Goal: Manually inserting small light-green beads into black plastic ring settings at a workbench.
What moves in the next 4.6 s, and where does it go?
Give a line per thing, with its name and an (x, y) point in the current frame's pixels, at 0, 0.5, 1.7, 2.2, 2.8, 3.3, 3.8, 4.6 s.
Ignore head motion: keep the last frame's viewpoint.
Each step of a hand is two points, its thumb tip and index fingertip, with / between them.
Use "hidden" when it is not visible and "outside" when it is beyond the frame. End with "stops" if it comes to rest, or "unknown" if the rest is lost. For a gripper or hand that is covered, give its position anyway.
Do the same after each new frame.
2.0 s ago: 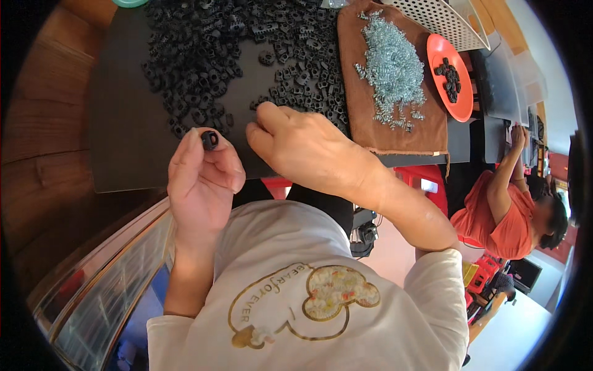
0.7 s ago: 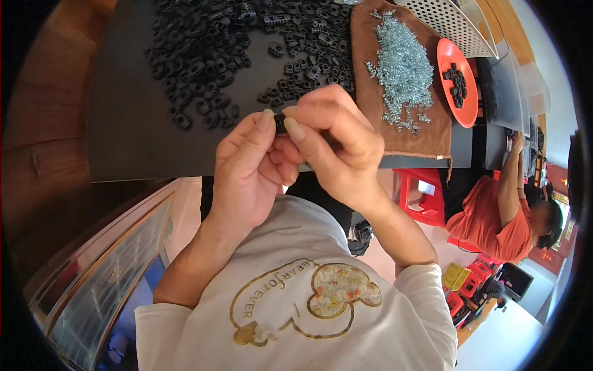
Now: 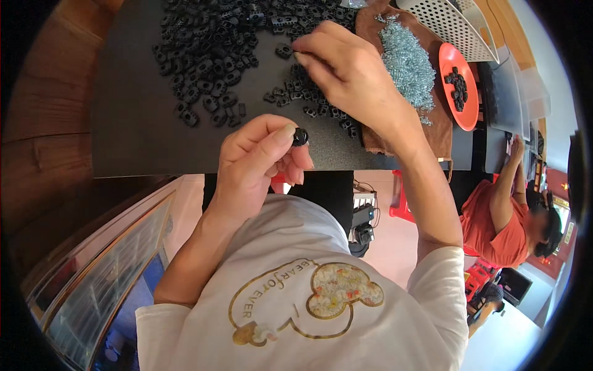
black plastic ring housing: (299, 137) (301, 143) (298, 137) (294, 129) (295, 124) (304, 130) (308, 136) (311, 141)
small black plastic insert: hidden hidden hidden hidden (313, 118) (315, 128) (317, 134) (320, 140)
left hand: (285, 131)/(301, 141) (287, 136)/(302, 147) (280, 129)/(298, 139) (274, 123)/(295, 134) (277, 118)/(297, 132) (291, 123)/(307, 136) (298, 132)/(308, 137) (302, 135)/(310, 144)
right hand: (311, 58)/(308, 51) (314, 77)/(313, 72) (299, 81)/(297, 72) (293, 86)/(284, 72) (326, 120)/(324, 118) (329, 128)/(329, 129) (328, 138)/(332, 138) (333, 142)/(333, 137)

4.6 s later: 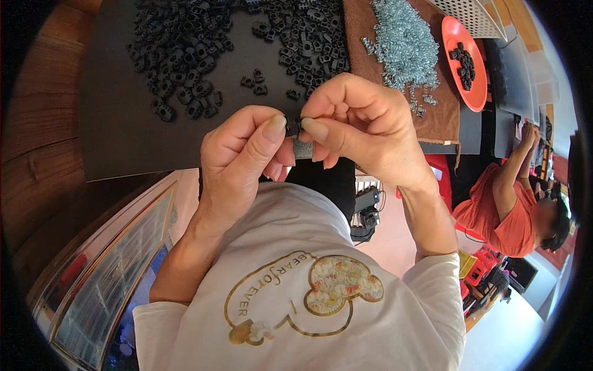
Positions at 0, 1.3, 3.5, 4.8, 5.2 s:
black plastic ring housing: (290, 127) (299, 140) (302, 118) (307, 155) (464, 84)
small black plastic insert: (298, 125) (308, 137) hidden hidden hidden
left hand: (277, 121)/(291, 130) (288, 139)/(300, 152) (288, 125)/(302, 137) (298, 143)/(309, 154) (308, 152)/(316, 159)
right hand: (314, 126)/(313, 121) (319, 138)/(327, 138) (298, 150)/(324, 116) (305, 169)/(324, 148) (448, 92)/(462, 80)

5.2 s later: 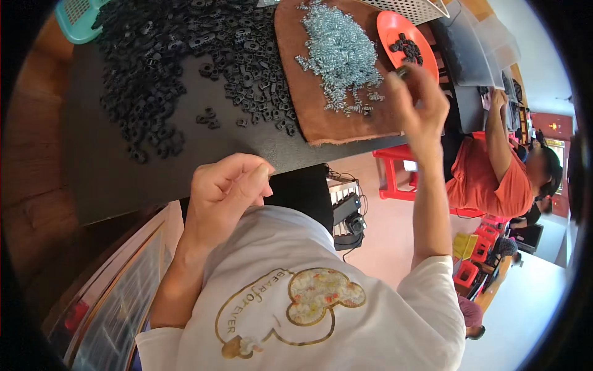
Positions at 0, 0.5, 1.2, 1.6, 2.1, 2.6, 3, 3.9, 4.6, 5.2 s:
black plastic ring housing: (207, 70) (207, 70) (207, 70) (220, 89) (243, 122) (248, 148) (247, 156) (257, 158) stops
left hand: (260, 169)/(271, 175) (268, 164)/(275, 174) (264, 171)/(271, 178) (263, 168)/(271, 176) (226, 147)/(240, 152) (228, 142)/(244, 154) (227, 153)/(250, 160) (241, 145)/(257, 162) (239, 145)/(255, 162) unknown
right hand: (387, 84)/(400, 69) (363, 193)/(371, 175) (254, 119)/(235, 100) (219, 82)/(214, 75) (255, 132)/(241, 111) (257, 159)/(241, 135) (264, 172)/(246, 145) (373, 96)/(373, 91) (370, 102)/(369, 94) (373, 93)/(372, 86)

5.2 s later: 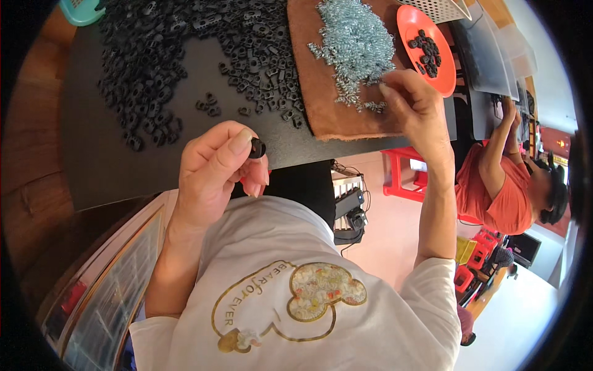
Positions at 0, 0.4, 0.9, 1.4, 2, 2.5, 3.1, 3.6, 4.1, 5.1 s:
black plastic ring housing: (256, 148) (256, 146) (256, 146) (256, 145) (242, 131) (228, 126) (221, 142) (220, 145) (220, 136) (237, 140)
small pale-green coiled bead: hidden hidden hidden (368, 102) (273, 123) (253, 131) (231, 140) (219, 144) hidden hidden
small black plastic insert: hidden hidden hidden hidden hidden hidden hidden hidden (246, 107) (246, 139)
right hand: (388, 89)/(388, 81) (382, 109)/(377, 97) (369, 115)/(370, 109) (381, 112)/(376, 100) (279, 109)/(282, 108) (251, 135)/(248, 122) (258, 85)/(250, 74) (216, 86)/(219, 76) (248, 119)/(258, 107) (262, 143)/(264, 144)

